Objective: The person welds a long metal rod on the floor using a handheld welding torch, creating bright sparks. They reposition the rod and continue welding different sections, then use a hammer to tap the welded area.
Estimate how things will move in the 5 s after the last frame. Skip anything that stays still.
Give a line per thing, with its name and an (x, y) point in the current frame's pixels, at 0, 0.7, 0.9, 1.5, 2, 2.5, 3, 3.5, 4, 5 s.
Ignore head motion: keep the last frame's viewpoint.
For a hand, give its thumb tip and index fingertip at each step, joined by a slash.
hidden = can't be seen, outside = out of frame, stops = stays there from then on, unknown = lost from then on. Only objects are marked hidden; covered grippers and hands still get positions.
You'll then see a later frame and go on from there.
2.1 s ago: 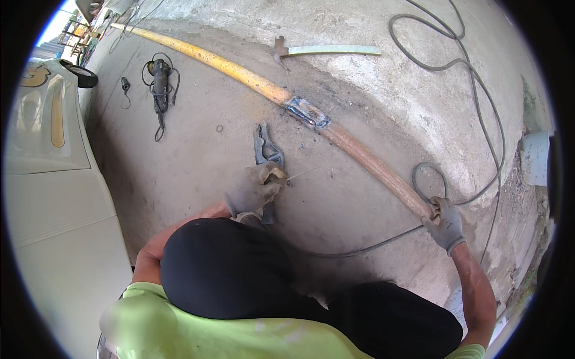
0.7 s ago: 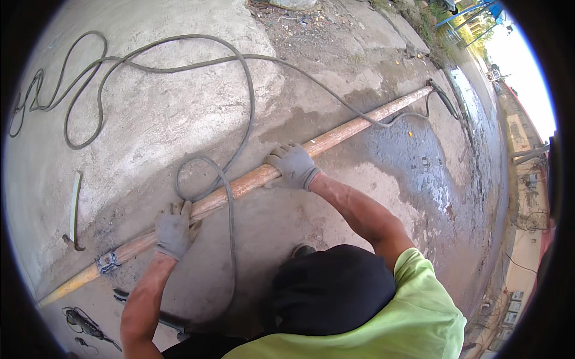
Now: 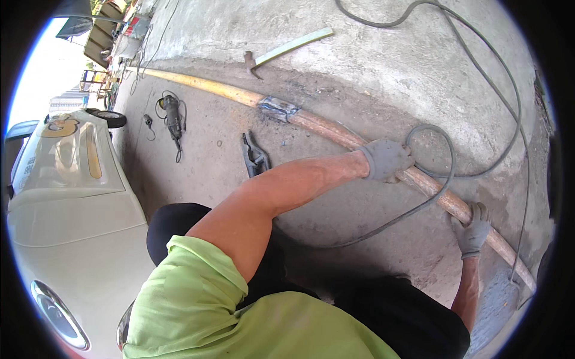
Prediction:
long rusty and yellow metal pipe: (328, 129) (316, 123) (319, 124) (317, 110) (321, 107) (326, 101) (327, 101) (323, 101) (327, 103) (392, 132)
left hand: (395, 182)/(404, 162) (399, 180)/(406, 160) (394, 175)/(399, 157) (394, 170)/(402, 151) (398, 165)/(407, 146) (405, 158)/(408, 139) (409, 156)/(421, 130) (409, 154)/(415, 132) (412, 143)/(413, 134) (394, 120)/(394, 114)
right hand: (455, 217)/(471, 203) (457, 214)/(469, 197) (457, 214)/(468, 198) (465, 212)/(470, 195) (464, 195)/(472, 175) (465, 187)/(471, 173) (463, 186)/(471, 166) (448, 154)/(455, 133) (445, 153)/(450, 136) (439, 147)/(445, 137)

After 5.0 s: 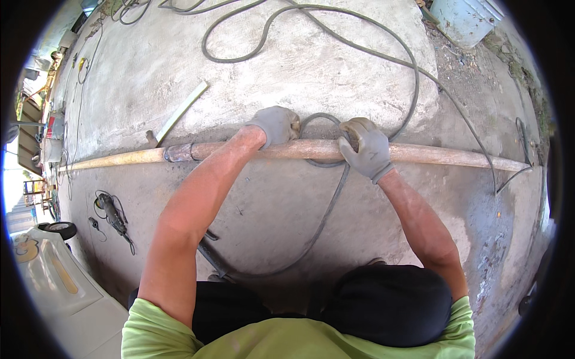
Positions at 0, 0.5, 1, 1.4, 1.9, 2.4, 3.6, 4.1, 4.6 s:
long rusty and yellow metal pipe: (292, 149) (317, 150) (296, 147) (267, 151) (273, 150) (277, 149) (299, 150) (243, 147) (237, 149)
black welding electrode holder: (210, 251) (210, 251) (210, 251) (210, 251) (210, 251) (210, 251) (210, 251) (210, 251) (196, 232)
thin welding electrode stick: hidden hidden hidden hidden hidden hidden (340, 133) (344, 130) (355, 127)
left hand: (292, 136)/(292, 129) (279, 135)/(280, 130) (285, 124)/(278, 119) (306, 140)/(294, 134) (283, 140)/(288, 132) (283, 140)/(285, 137) (288, 147)/(292, 137) (197, 226)/(182, 227) (210, 246)/(198, 244)
right hand: (343, 139)/(344, 127) (340, 141)/(342, 129) (342, 136)/(342, 124) (344, 138)/(344, 125) (344, 138)/(346, 126) (345, 139)/(346, 126) (372, 122)/(362, 126) (389, 118)/(376, 121) (392, 119)/(382, 115)

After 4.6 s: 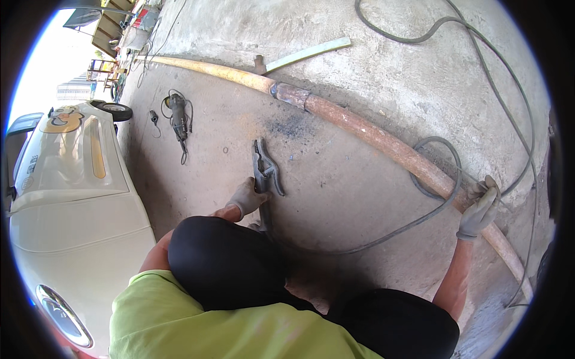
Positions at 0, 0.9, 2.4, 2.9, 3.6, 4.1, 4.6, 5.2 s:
long rusty and yellow metal pipe: (346, 119) (348, 122) (374, 139) (377, 139) (387, 144) (372, 137) (374, 138) (376, 139)
black welding electrode holder: (264, 178) (270, 189) (401, 230) (412, 232) (396, 226) (414, 229) (414, 224) (412, 216)
left hand: (266, 195)/(254, 186) (281, 173)/(266, 176) (376, 196)/(370, 193) (383, 195)/(378, 192) (358, 181)/(350, 177) (388, 193)/(385, 194) (392, 193)/(386, 192) (384, 185)/(378, 183)

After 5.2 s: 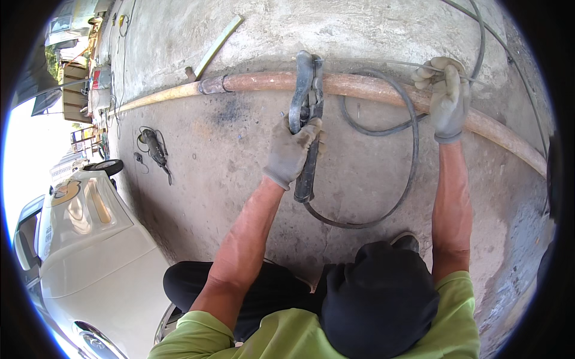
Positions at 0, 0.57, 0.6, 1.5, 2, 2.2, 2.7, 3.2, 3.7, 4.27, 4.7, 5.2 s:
long rusty and yellow metal pipe: (283, 82) (315, 83) (314, 83) (282, 81) (290, 81) (296, 81) (302, 81) (307, 81) (300, 81) (301, 80) (295, 81) (283, 82)
black welding electrode holder: (307, 124) (299, 127) (300, 132) (315, 136) (333, 128) (345, 122) (345, 115) (371, 119) (344, 113) (348, 110) (348, 111) (218, 121)
thin welding electrode stick: (404, 63) (400, 61) (402, 63) (405, 68) (413, 73) (411, 67) (417, 70) (416, 67) (408, 59) (415, 67) (410, 64) outside
left hand: (316, 120)/(314, 122) (297, 116)/(313, 121) (292, 115)/(310, 120) (311, 128)/(325, 131) (339, 133)/(338, 132) (350, 117)/(350, 122) (345, 116)/(343, 118) (372, 130)/(366, 126) (341, 116)/(338, 115) (348, 115)/(344, 114) (350, 107)/(346, 113) (199, 105)/(250, 94)
right hand: (451, 67)/(428, 59) (454, 68)/(433, 59) (455, 67)/(434, 59) (454, 71)/(434, 63) (428, 68)/(417, 64) (429, 66)/(416, 64) (424, 66)/(409, 57) (421, 64)/(405, 57) (429, 60)/(414, 52) (421, 64)/(406, 56) (419, 62)/(406, 54) (380, 89)/(378, 64)

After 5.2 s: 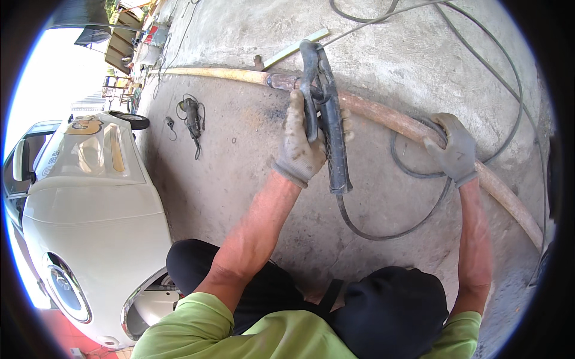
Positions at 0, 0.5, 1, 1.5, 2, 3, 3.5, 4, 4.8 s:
long rusty and yellow metal pipe: (355, 103) (338, 97) (335, 105) (334, 118) (333, 118) (339, 127) (339, 124) (342, 121) (340, 118)
black welding electrode holder: (325, 112) (202, 119) (224, 203) (245, 227) (254, 225) stops
thin welding electrode stick: (382, 17) (271, 28) (233, 150) (250, 172) (256, 172) stops
claw hammer with pale handle: (289, 49) (289, 49) (289, 49) (289, 49) (289, 49) (296, 56) (255, 78) (279, 158) (274, 136)
left hand: (287, 92)/(333, 102) (167, 88)/(222, 91) (205, 183)/(227, 189) (236, 214)/(249, 218) (239, 214)/(240, 224) (302, 42)/(301, 48) (253, 69)/(258, 67) (280, 181)/(285, 172) (270, 159)/(270, 150)
right hand: (430, 137)/(435, 117) (434, 137)/(441, 109) (424, 163)/(427, 133) (422, 175)/(421, 145) (420, 175)/(419, 145) (413, 177)/(420, 155) (417, 175)/(422, 152) (422, 174)/(425, 151) (421, 169)/(421, 150)

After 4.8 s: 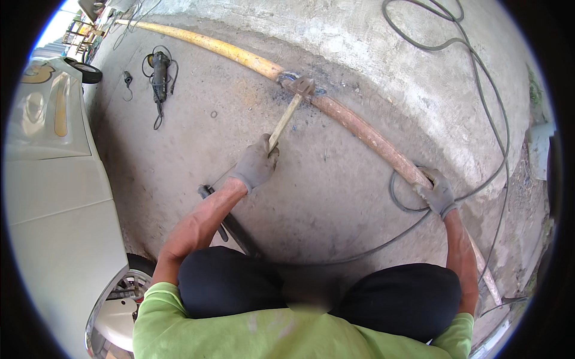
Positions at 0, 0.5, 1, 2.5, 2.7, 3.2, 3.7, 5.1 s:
long rusty and yellow metal pipe: (346, 118) (344, 118) (348, 119) (360, 131) (379, 148) (411, 177) (418, 176) (351, 95)
claw hammer with pale handle: (284, 121) (281, 111) (281, 117) (277, 157) (285, 198) (301, 207) stops
left hand: (267, 146)/(267, 136) (269, 143)/(267, 133) (273, 151)/(269, 148) (270, 183)/(271, 182) (271, 212)/(271, 210) (375, 161)/(391, 137) (381, 158)/(384, 137) (404, 149)/(413, 136)
right hand: (417, 188)/(419, 171) (415, 188)/(417, 170) (418, 187)/(424, 168) (433, 219)/(447, 206) (432, 213)/(445, 201) (429, 212)/(442, 202) (434, 209)/(442, 201) (447, 194)/(457, 178)

